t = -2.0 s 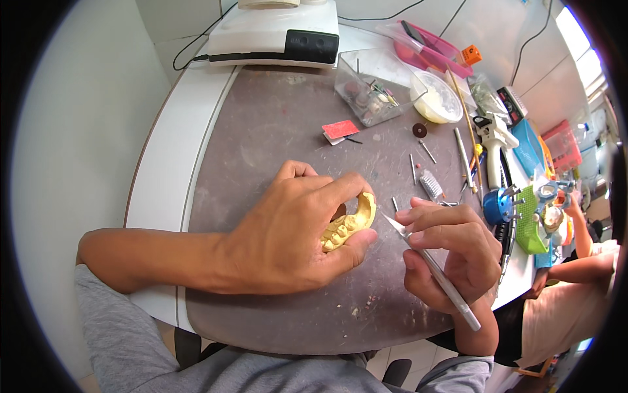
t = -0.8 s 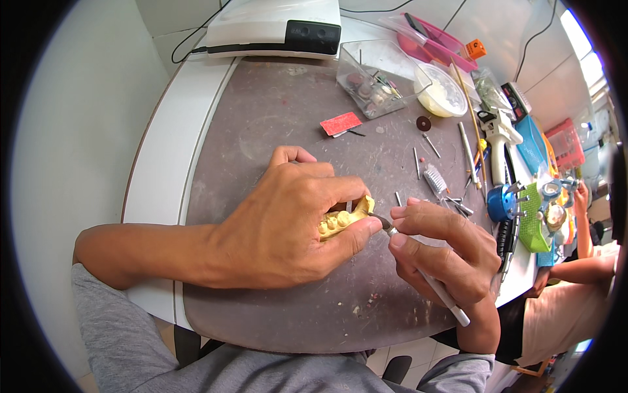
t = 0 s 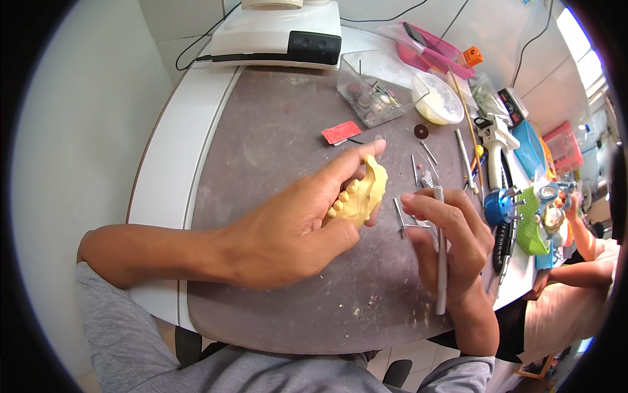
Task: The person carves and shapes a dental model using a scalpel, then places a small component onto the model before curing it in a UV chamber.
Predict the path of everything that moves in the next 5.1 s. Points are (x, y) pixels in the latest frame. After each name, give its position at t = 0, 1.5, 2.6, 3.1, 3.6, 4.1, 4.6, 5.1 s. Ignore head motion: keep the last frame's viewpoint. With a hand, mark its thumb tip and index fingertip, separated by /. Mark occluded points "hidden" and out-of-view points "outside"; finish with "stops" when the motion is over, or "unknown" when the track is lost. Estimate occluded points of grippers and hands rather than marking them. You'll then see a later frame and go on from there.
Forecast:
yellow dental model: (361, 195) (402, 218) (391, 186) (383, 186) (377, 187) (373, 192) (365, 196) (362, 196)
metal scalpel: (442, 241) (461, 243) (429, 274) (424, 274) (424, 272) (422, 271) (418, 269) (414, 262)
left hand: (365, 225)/(379, 153) (383, 225)/(389, 196) (373, 226)/(386, 184) (366, 227)/(372, 186) (367, 228)/(371, 187) (369, 229)/(373, 185) (366, 231)/(369, 188) (365, 225)/(367, 188)
right hand: (393, 233)/(411, 195) (404, 231)/(426, 182) (399, 251)/(418, 244) (396, 251)/(410, 246) (402, 250)/(409, 242) (398, 251)/(406, 243) (386, 247)/(397, 242) (389, 239)/(396, 235)

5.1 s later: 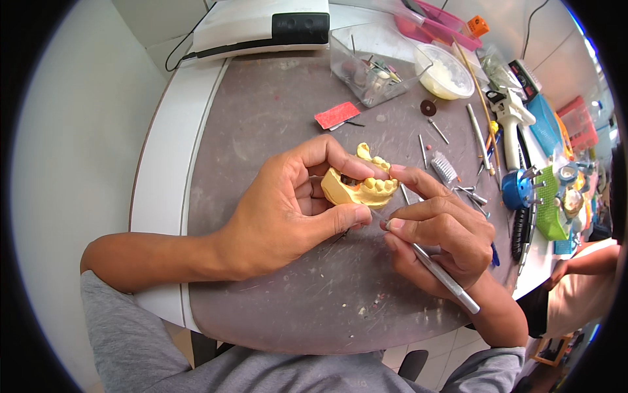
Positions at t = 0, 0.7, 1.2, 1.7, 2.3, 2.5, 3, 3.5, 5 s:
yellow dental model: (360, 186) (360, 184) (360, 184) (359, 185) (357, 173) (355, 167) (369, 173) (366, 161) (362, 147)
metal scalpel: (422, 257) (424, 261) (424, 260) (421, 253) (456, 248) (429, 246) (519, 331) (500, 256) (508, 244)
blue-handled toothbrush: (454, 184) (454, 184) (454, 184) (454, 184) (454, 184) (454, 184) (454, 184) (476, 197) (472, 186)
right hand: (395, 231)/(401, 228) (387, 241)/(399, 234) (389, 244)/(397, 236) (391, 230)/(401, 225) (411, 228)/(432, 218) (420, 263)/(419, 255) (496, 289)/(514, 270) (500, 226)/(502, 222) (494, 208)/(484, 207)

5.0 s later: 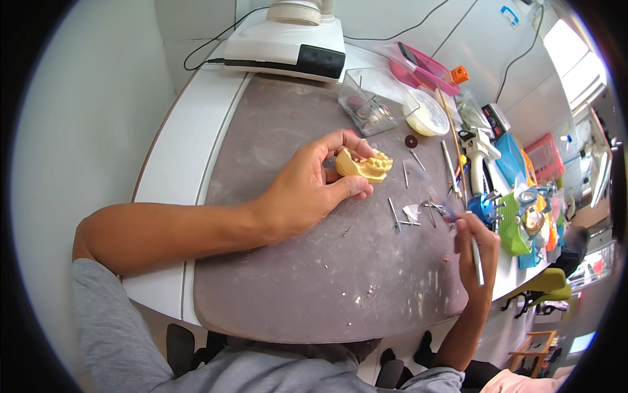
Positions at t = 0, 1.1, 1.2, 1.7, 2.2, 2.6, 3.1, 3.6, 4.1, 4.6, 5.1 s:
yellow dental model: (364, 165) (386, 188) (388, 189) (390, 200) (379, 202) (382, 205) (379, 194) (388, 202) (383, 200) stops
metal scalpel: (475, 250) (429, 217) (430, 218) (432, 233) (434, 230) (465, 223) (429, 227) (460, 232) (437, 249) (435, 245) (434, 245)
blue-handled toothbrush: (444, 203) (449, 189) stops
left hand: (371, 185)/(373, 162) (339, 177)/(370, 125) (332, 173)/(362, 108) (388, 217)/(372, 168) (381, 216)/(373, 179) (380, 199)/(374, 179) (377, 185)/(375, 169) (381, 220)/(391, 174) (384, 216)/(389, 174) stops
right hand: (461, 221)/(453, 222) (385, 215)/(400, 184) (384, 217)/(403, 186) (378, 233)/(407, 207) (391, 215)/(403, 212) (442, 183)/(431, 205) (377, 232)/(401, 202) (447, 228)/(444, 194) (408, 240)/(416, 229) stops

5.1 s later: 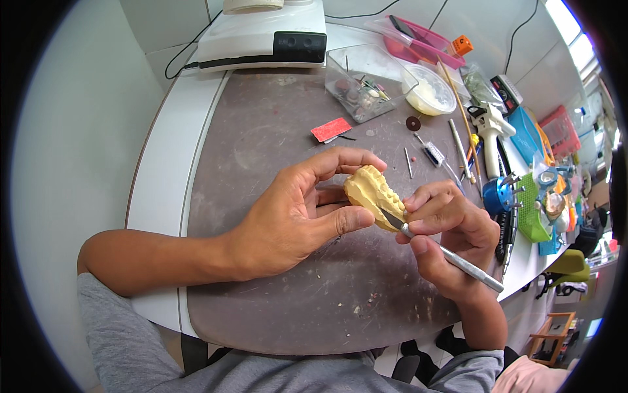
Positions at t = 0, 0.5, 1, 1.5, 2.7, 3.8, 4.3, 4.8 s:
yellow dental model: (376, 198) (383, 197) (374, 207) (360, 212) (349, 196) (345, 218) (356, 211) (398, 185)
metal scalpel: (441, 250) (466, 219) (445, 220) (433, 264) (463, 241) (397, 263) (445, 251) (442, 226)
left hand: (374, 219)/(381, 166) (376, 217)/(378, 164) (359, 240)/(358, 199) (358, 246)/(383, 173) (358, 230)/(372, 168) (379, 226)/(385, 188) (363, 212)/(373, 171) (353, 165)/(359, 151)
right hand: (407, 242)/(414, 234) (425, 213)/(427, 197) (399, 220)/(406, 190) (406, 242)/(421, 228) (442, 186)/(452, 188) (376, 248)/(388, 247) (392, 234)/(418, 216) (395, 224)/(431, 181)

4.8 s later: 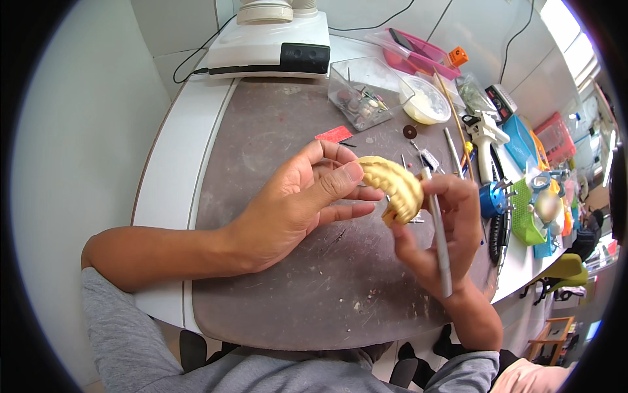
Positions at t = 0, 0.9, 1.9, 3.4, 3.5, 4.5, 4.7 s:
yellow dental model: (394, 187) (383, 175) (385, 181) (378, 188) stops
metal scalpel: (437, 224) (443, 198) (444, 202) (411, 242) (411, 241) (416, 250) (413, 249)
left hand: (353, 167)/(358, 156) (358, 178)/(364, 160) (359, 181)/(367, 163) (361, 200)/(371, 163) (360, 200)/(369, 163) (357, 194)/(364, 158) (357, 195)/(364, 158)
right hand: (392, 223)/(425, 183) (413, 198)/(415, 164) (414, 203)/(416, 169) (394, 233)/(400, 226) (394, 232)/(400, 226) (400, 236)/(407, 236) (397, 236)/(405, 236)

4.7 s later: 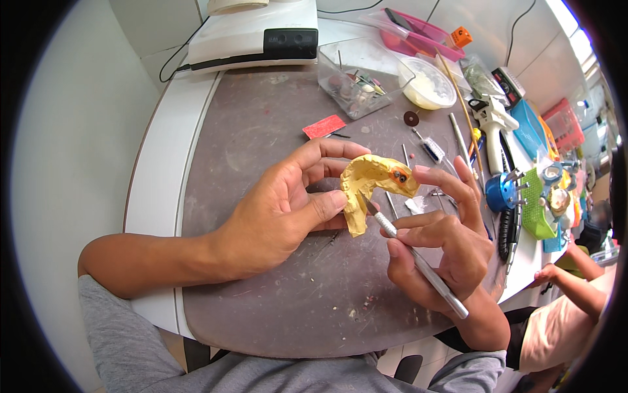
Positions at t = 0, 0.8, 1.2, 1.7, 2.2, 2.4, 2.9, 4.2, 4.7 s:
yellow dental model: (370, 182) (364, 182) (361, 182) (357, 184) (360, 179) (361, 179) (360, 181) stops
metal scalpel: (413, 253) (402, 255) (404, 250) (403, 248) (405, 244) (407, 244) (401, 247) (400, 260) (405, 268)
right hand: (397, 238)/(404, 240) (386, 241)/(396, 242) (391, 235)/(393, 236) (388, 236)/(390, 237) (391, 232)/(395, 230) (394, 231)/(399, 229) (388, 234)/(391, 233) (389, 246)/(393, 244) (390, 249)/(398, 246)

